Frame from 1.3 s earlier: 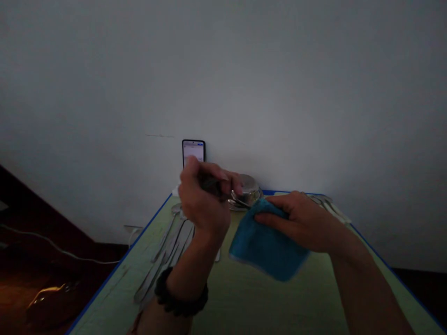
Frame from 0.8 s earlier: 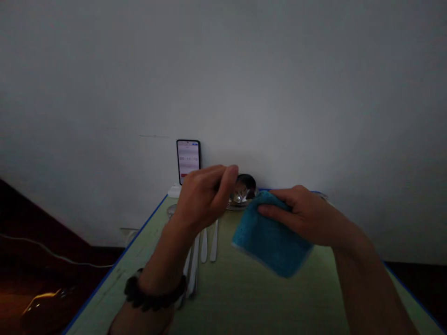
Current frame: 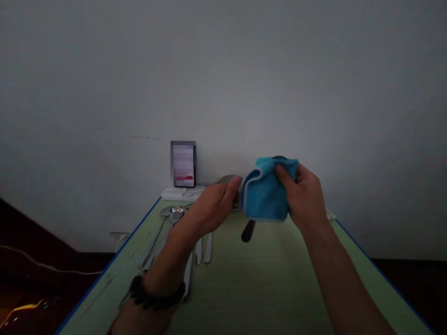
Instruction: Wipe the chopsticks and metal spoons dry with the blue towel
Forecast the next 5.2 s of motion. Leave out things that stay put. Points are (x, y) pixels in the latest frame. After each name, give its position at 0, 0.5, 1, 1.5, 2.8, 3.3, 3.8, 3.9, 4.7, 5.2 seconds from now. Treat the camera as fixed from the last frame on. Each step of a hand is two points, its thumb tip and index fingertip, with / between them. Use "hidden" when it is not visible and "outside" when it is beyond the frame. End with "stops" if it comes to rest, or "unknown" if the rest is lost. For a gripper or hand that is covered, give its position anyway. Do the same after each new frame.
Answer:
blue towel: (267, 191) (275, 209) (278, 244) (272, 241) (261, 183) (265, 179) (274, 176) (267, 181) (267, 222) (256, 198)
long metal spoon: (250, 227) (246, 195) (242, 217) (247, 219) (290, 158) (262, 207) (260, 204) (257, 206) (239, 202) (231, 192)
left hand: (243, 181)/(237, 210) (240, 205)/(232, 227) (234, 218)/(221, 242) (243, 217)/(234, 237) (260, 210)/(255, 224) (263, 219)/(257, 230) (259, 220)/(254, 234) (262, 215)/(257, 228) (231, 206)/(225, 218) (233, 196)/(227, 214)
right hand: (277, 167)/(273, 166) (272, 187)/(266, 181) (255, 225)/(252, 223) (257, 224)/(255, 223) (283, 166)/(269, 172) (280, 169)/(271, 172) (289, 166)/(282, 165) (287, 167)/(283, 166) (260, 207)/(254, 204) (267, 176)/(262, 174)

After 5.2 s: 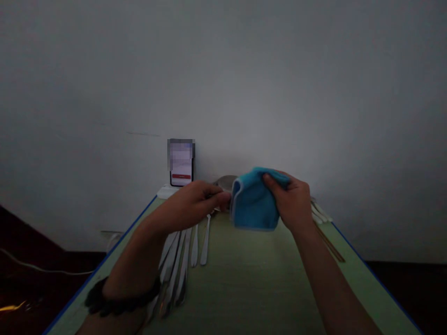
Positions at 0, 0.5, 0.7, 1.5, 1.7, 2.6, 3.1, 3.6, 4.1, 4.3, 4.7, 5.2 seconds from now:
blue towel: (256, 200) (264, 187) (260, 189) (266, 187) (262, 187) (251, 184) (252, 187) (271, 185) (266, 193) (267, 186) (260, 190) (262, 189)
long metal spoon: (230, 194) (238, 190) (234, 193) (239, 189) (232, 189) (222, 189) (218, 188) (233, 182) (235, 182) (239, 183) (230, 178) (233, 177)
left hand: (232, 198)/(225, 215) (244, 193)/(238, 213) (244, 197)/(239, 213) (241, 194)/(234, 215) (235, 194)/(230, 215) (230, 196)/(225, 216) (219, 189)/(222, 193) (218, 187)/(225, 175) (235, 181)/(232, 186) (241, 181)/(237, 187) (231, 179)/(225, 178) (234, 181)/(228, 177)
right hand: (267, 178)/(261, 176) (284, 171)/(276, 174) (277, 173)/(269, 174) (293, 170)/(286, 192) (289, 175)/(280, 197) (267, 174)/(263, 172) (267, 171)/(264, 162) (283, 168)/(276, 165) (272, 175)/(268, 174) (279, 171)/(273, 172) (269, 172)/(265, 178) (276, 171)/(270, 176)

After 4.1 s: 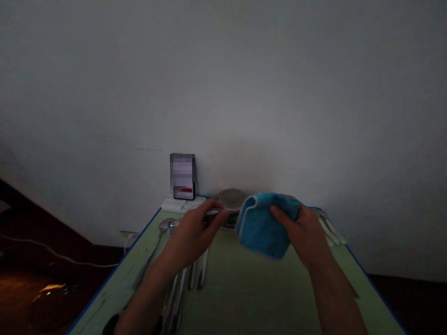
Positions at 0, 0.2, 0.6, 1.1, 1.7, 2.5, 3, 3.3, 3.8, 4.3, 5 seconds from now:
blue towel: (265, 225) (268, 214) (260, 217) (261, 219) (268, 268) (295, 259) (296, 254) (298, 256) (294, 255) stops
long metal spoon: (231, 212) (236, 213) (227, 204) (230, 205) (235, 232) (256, 233) (253, 236) stops
left hand: (230, 213)/(228, 215) (237, 213)/(234, 217) (228, 206)/(223, 202) (230, 211)/(225, 203) (226, 231)/(227, 224) (233, 240)/(233, 246) (228, 245)/(242, 245) (231, 246)/(244, 248) (246, 236)/(230, 256) (243, 237)/(229, 257) (242, 238)/(226, 259)
right hand: (272, 207)/(269, 201) (281, 199)/(275, 196) (270, 199)/(267, 201) (278, 200)/(272, 200) (261, 245)/(254, 235) (291, 228)/(285, 218) (295, 223)/(289, 215) (296, 221)/(289, 212) (292, 222)/(286, 213) stops

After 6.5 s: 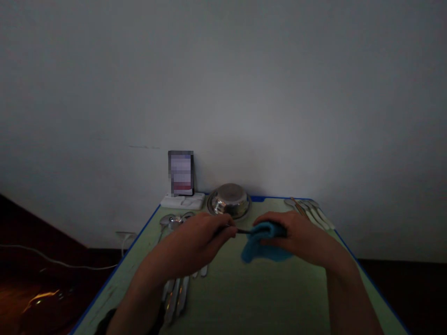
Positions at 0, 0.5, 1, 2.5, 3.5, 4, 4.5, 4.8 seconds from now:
blue towel: (265, 246) (278, 241) (279, 231) (278, 243) (273, 252) (272, 251) (274, 241) (268, 241)
long metal spoon: (244, 232) (247, 218) (249, 216) (250, 221) (246, 228) (246, 228) (243, 217) (240, 215)
left hand: (236, 229)/(235, 238) (227, 218)/(221, 231) (228, 216)/(223, 227) (231, 215)/(223, 229) (242, 227)/(235, 230) (242, 225)/(236, 231) (224, 214)/(221, 226) (219, 210)/(215, 222)
right hand: (262, 240)/(253, 228) (275, 225)/(269, 208) (280, 211)/(274, 194) (269, 227)/(272, 227) (260, 237)/(265, 238) (258, 237)/(260, 237) (266, 222)/(267, 222) (264, 223)/(258, 215)

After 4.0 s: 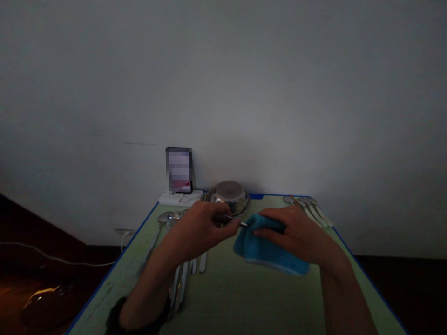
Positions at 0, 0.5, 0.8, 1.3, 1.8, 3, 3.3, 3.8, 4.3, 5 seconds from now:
blue towel: (270, 248) (271, 237) (265, 237) (268, 214) (265, 265) (276, 275) (274, 271) (269, 263) (275, 194) (259, 209)
long metal spoon: (243, 223) (240, 212) (237, 211) (242, 211) (235, 225) (236, 244) (237, 244) (236, 239) (240, 221) (233, 219)
left hand: (239, 220)/(232, 227) (220, 209)/(217, 221) (215, 205)/(210, 218) (229, 213)/(224, 231) (215, 196)/(214, 212) (233, 199)/(226, 233) (242, 206)/(231, 236) (234, 235)/(221, 250) (253, 234)/(241, 241) (227, 232)/(211, 248)
right hand: (255, 232)/(258, 232) (264, 217)/(264, 218) (262, 218)/(256, 211) (272, 189)/(270, 196) (253, 240)/(250, 234) (254, 256)/(264, 257) (249, 251)/(255, 251) (251, 251)/(252, 241) (297, 185)/(285, 176) (273, 195)/(267, 188)

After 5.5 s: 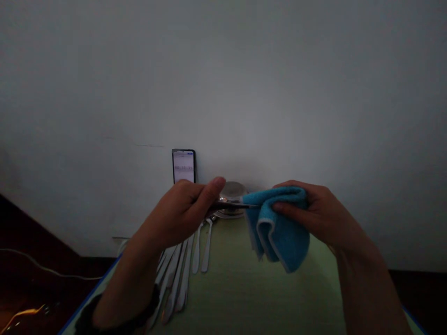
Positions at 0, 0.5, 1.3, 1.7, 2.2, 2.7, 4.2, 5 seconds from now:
blue towel: (281, 229) (272, 184) (269, 183) (280, 178) (267, 199) (264, 205) (246, 232) (287, 178)
long metal spoon: (246, 206) (307, 169) (302, 177) (252, 197) (241, 197) (233, 199) (243, 206) (263, 205)
left hand: (223, 184)/(202, 219) (262, 210)/(254, 227) (256, 209)/(244, 225) (254, 202)/(240, 219) (228, 198)/(207, 223) (235, 206)/(219, 226) (244, 204)/(226, 226) (263, 220)/(253, 224)
right hand: (273, 205)/(268, 200) (293, 171)/(280, 170) (289, 171)/(281, 166) (302, 168)/(292, 163) (276, 178)/(269, 186) (267, 186)/(261, 178) (240, 223)/(240, 223) (306, 168)/(293, 164)

